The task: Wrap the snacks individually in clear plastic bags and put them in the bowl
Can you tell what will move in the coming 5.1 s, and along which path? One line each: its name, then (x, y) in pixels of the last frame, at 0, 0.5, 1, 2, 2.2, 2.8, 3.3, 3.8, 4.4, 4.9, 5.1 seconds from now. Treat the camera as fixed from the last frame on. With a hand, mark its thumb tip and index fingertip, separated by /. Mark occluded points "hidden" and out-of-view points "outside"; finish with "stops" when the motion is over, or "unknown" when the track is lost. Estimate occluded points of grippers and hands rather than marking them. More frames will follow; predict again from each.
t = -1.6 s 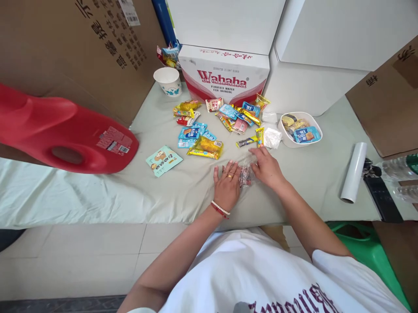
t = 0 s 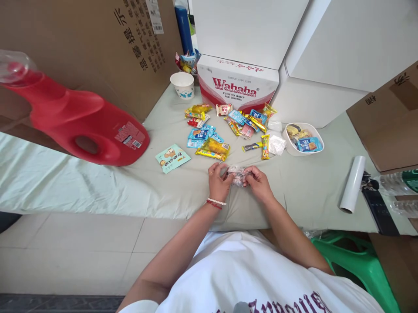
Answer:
red-brown snack packet: (238, 177) (244, 178) (244, 178) (323, 127) (309, 132) (309, 129) stops
clear plastic bag: (238, 176) (244, 177) (244, 177) (323, 126) (309, 131) stops
clear plastic bag: (277, 144) (277, 144) (277, 144) (277, 144) (277, 144) (274, 145) (278, 145) (254, 182) (250, 184) (249, 182) (253, 183)
left hand: (233, 173)/(227, 163) (236, 178)/(242, 175) (242, 178)/(237, 179) (194, 193)/(192, 185) (192, 195)/(193, 188) (195, 197)/(199, 195) (201, 198)/(204, 197) (252, 194)/(249, 191) (249, 191)/(245, 195) (237, 189)/(235, 191) (242, 194)/(242, 197)
right hand: (246, 177)/(244, 175) (249, 177)/(247, 174) (249, 178)/(249, 178) (326, 126)/(330, 126) (310, 121)/(312, 124) (279, 147)/(278, 147) (279, 154)/(278, 156) (258, 186)/(258, 189) (254, 188)/(255, 194) (273, 183)/(275, 186) (262, 186)/(261, 188)

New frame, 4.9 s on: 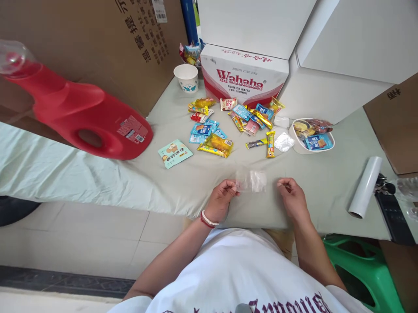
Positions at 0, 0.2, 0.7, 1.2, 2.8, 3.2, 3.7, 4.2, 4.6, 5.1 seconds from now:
clear plastic bag: (252, 181) (255, 183) (252, 185) (249, 190) (235, 200) (243, 190) (230, 197) (236, 193) (232, 192) (243, 196)
left hand: (238, 187)/(237, 190) (244, 193)/(244, 196) (245, 191)/(243, 194) (235, 185)/(233, 189) (235, 185)/(230, 198) (228, 194)/(228, 195) (227, 191)/(226, 188) (222, 177)/(230, 187) (221, 180)/(220, 202) (224, 186)/(223, 190)
right hand: (277, 183)/(279, 186) (265, 186)/(264, 187) (245, 195)/(246, 197) (262, 197)/(262, 199) (252, 181)/(253, 183) (254, 177)/(256, 179) (232, 203)/(234, 189) (256, 184)/(255, 189) (237, 189)/(240, 192) (270, 188)/(273, 197)

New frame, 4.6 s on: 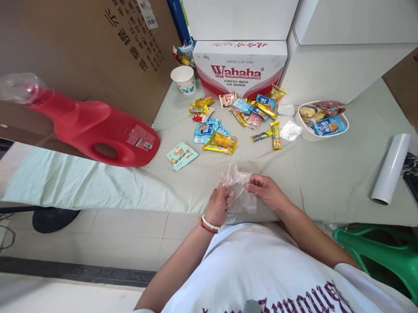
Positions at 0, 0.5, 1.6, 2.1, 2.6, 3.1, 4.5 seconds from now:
clear plastic bag: (239, 188) (251, 190) (248, 189) (251, 190) (254, 182) (257, 175) (257, 178)
left hand: (226, 177)/(228, 199) (230, 182)/(230, 187) (209, 189)/(206, 184) (228, 171)/(229, 174) (231, 175)/(236, 171) (236, 187)/(233, 161) (237, 182)/(243, 173)
right hand: (243, 185)/(247, 187) (278, 180)/(282, 189) (271, 163)/(270, 166) (269, 164)/(266, 165) (270, 158)/(268, 160) (289, 153)/(288, 150) (234, 196)/(227, 182)

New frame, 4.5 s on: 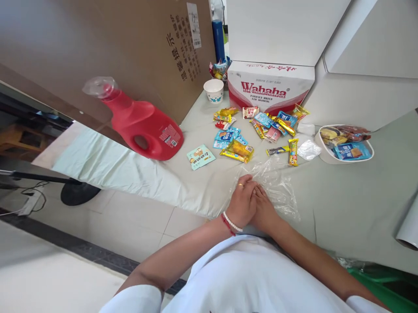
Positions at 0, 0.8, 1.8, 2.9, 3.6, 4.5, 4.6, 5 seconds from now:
pink snack packet: (272, 134) (273, 132) hidden (262, 130) (272, 121) (258, 185) (255, 185) (260, 184)
left hand: (250, 190)/(258, 183) (250, 198)/(249, 178) (248, 194)/(247, 178) (247, 193)/(246, 178) (251, 197)/(244, 174) (252, 202)/(244, 176) (251, 201)/(243, 176) (234, 199)/(241, 186)
right hand: (244, 205)/(239, 189) (273, 135)/(280, 143) unknown

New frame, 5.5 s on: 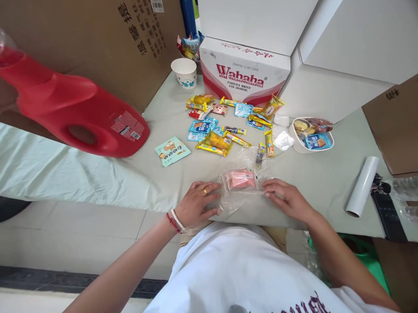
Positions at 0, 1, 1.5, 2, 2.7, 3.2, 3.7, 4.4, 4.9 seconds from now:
clear plastic bag: (240, 186) (242, 175) (243, 172) (239, 174) (249, 176) (256, 177) (239, 168) (236, 168) (239, 174)
pink snack packet: (240, 179) (240, 179) (240, 179) (237, 174) (244, 175) (247, 175) (239, 169) (235, 169) (239, 174)
left hand: (218, 210)/(221, 199) (214, 170)/(211, 175) (220, 165)/(212, 151) (212, 165)/(212, 168) (239, 174)/(241, 171) (245, 174)/(240, 173) (243, 177)/(242, 172) (235, 172)/(227, 169) (241, 181)/(240, 170)
right hand: (268, 194)/(262, 195) (260, 161)/(259, 160) (232, 145)/(231, 149) (229, 187)/(221, 182) (265, 177)/(257, 172) (279, 172)/(276, 171) (246, 168)/(247, 171) (241, 172)/(239, 161) (246, 175)/(238, 168)

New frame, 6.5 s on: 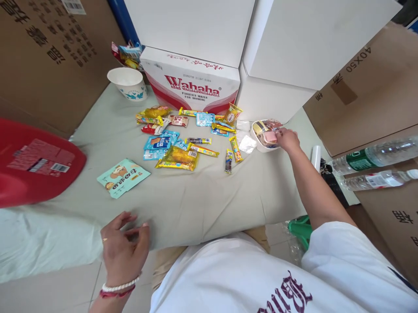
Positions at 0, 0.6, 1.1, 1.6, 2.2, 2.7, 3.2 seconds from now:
clear plastic bag: (248, 144) (243, 143) (240, 165) (226, 178) (232, 174) (233, 173) (228, 183)
left hand: (149, 222)/(132, 211) (148, 225)/(149, 222) (167, 221)/(166, 218) (224, 183)/(220, 184) (222, 188)/(215, 179) (207, 185)/(204, 185) (202, 186)/(202, 185)

